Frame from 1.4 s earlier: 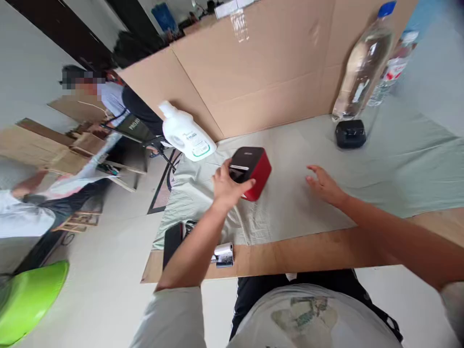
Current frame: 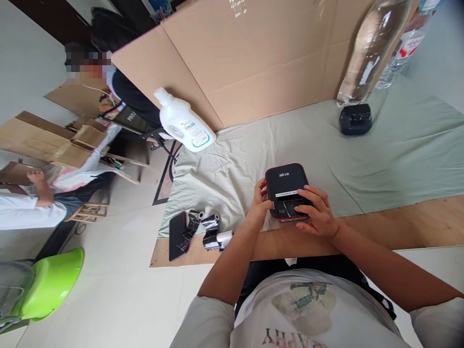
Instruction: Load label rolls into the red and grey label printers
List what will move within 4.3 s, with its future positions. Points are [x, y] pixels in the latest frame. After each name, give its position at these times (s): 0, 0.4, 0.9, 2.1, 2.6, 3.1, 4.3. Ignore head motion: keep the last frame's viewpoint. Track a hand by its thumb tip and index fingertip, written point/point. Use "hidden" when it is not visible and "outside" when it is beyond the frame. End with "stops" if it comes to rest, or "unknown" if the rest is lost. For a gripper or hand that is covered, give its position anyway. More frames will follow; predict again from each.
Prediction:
black label roll with white core: hidden hidden [285, 186] [271, 190] [210, 203] stops
left hand: [272, 206]/[266, 178] [273, 204]/[269, 173] [273, 204]/[266, 170] [274, 197]/[277, 185] [212, 209]/[214, 200] [193, 213]/[198, 202] [292, 192]/[288, 185]
right hand: [296, 224]/[295, 211] [295, 223]/[295, 211] [295, 223]/[297, 204] [299, 228]/[301, 200] stops

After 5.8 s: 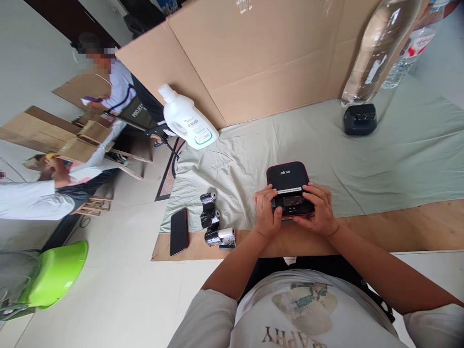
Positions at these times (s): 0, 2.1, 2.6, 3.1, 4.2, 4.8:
red label printer with black lid: [289, 189] hidden [217, 145] stops
small dark grey label printer: [360, 119] [360, 119] [354, 115] [317, 143] [284, 198] [285, 197]
right hand: [292, 217]/[302, 196] [299, 196]/[295, 190] [330, 125]/[347, 114] [313, 156]/[325, 134] [288, 200]/[293, 175] [292, 200]/[292, 175]

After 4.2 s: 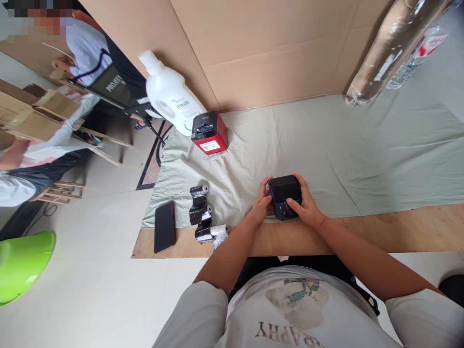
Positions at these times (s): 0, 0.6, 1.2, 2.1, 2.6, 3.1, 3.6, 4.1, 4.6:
small dark grey label printer: [285, 196] [287, 196] [290, 198] [291, 204] [288, 202] [287, 201] [287, 201] [291, 200] [295, 202]
black label roll with white core: [202, 213] [202, 213] [202, 213] [202, 213] [202, 213] [202, 213] [205, 213] [252, 243] [291, 195]
black label roll with white core: hidden hidden [290, 193] [287, 190] [240, 191] [213, 195] stops
left hand: [274, 194]/[271, 177] [275, 194]/[271, 178] [275, 196]/[277, 182] [287, 193]/[288, 193] [241, 194]/[245, 187] [208, 199]/[210, 190] [204, 216]/[209, 207] [243, 250]/[254, 238] [287, 198]/[292, 191]
right hand: [288, 199]/[295, 173] [294, 200]/[293, 172] [305, 164]/[301, 179] [298, 170]/[294, 176] stops

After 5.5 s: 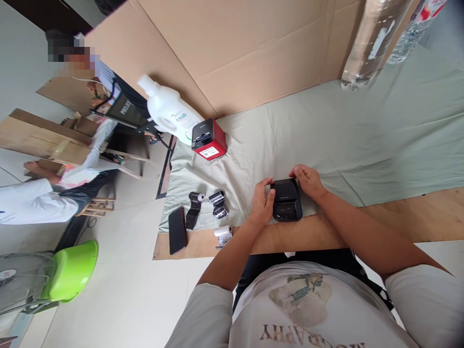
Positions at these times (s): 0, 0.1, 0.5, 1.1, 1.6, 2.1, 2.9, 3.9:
red label printer with black lid: [209, 140] [209, 140] [209, 140] [209, 140] [209, 140] [209, 140] [212, 139] [283, 187]
small dark grey label printer: [286, 199] [286, 199] [286, 200] [280, 200] [309, 145] [350, 104] [353, 108] [353, 108]
left hand: [273, 189]/[272, 178] [277, 190]/[273, 178] [281, 192]/[277, 177] [253, 188]/[266, 181] [273, 191]/[274, 187] [284, 199]/[285, 196] [221, 140]/[191, 136] [291, 217]/[267, 198]
right hand: [293, 168]/[290, 177] [285, 176]/[285, 176] [282, 196]/[277, 179] [273, 221]/[276, 191] [306, 161]/[310, 137] [335, 125]/[345, 107] [313, 180]/[311, 164] [299, 155]/[287, 169]

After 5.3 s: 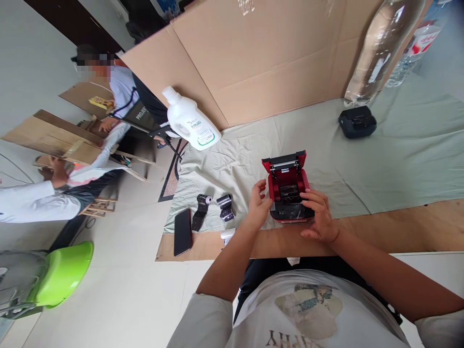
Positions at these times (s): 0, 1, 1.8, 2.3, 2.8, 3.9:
black label roll with white core: [204, 200] [204, 200] [204, 200] [205, 199] [232, 239] [290, 190]
black label roll with white core: [288, 191] [278, 189] [212, 216] stops
left hand: [270, 198]/[266, 178] [279, 197]/[281, 185] [211, 220]/[215, 211] [204, 205]/[212, 195] [223, 246]/[244, 225] [286, 180]/[292, 178]
right hand: [301, 234]/[301, 205] [305, 230]/[302, 201] [301, 226]/[301, 202] [301, 223]/[300, 202] [297, 219]/[300, 201] [295, 218]/[295, 209]

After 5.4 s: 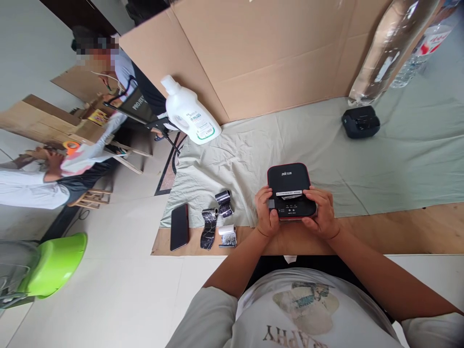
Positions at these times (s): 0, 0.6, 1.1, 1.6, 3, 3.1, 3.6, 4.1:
red label printer with black lid: [291, 191] [282, 185] [218, 141] [216, 143] stops
small dark grey label printer: [360, 122] [360, 122] [360, 122] [360, 122] [277, 188] [275, 189] [284, 190] [285, 191]
left hand: [273, 211]/[270, 191] [263, 195]/[261, 179] [202, 139]/[208, 140] [194, 142]/[196, 142] [273, 190]/[262, 173] [275, 191]/[261, 173] [273, 189]/[270, 174] [274, 187]/[272, 176]
right hand: [301, 218]/[306, 195] [308, 200]/[300, 185] [294, 206]/[288, 189] [289, 208]/[283, 197] [276, 214]/[279, 185] [281, 209]/[282, 183] [283, 196]/[291, 168] [287, 194]/[291, 169]

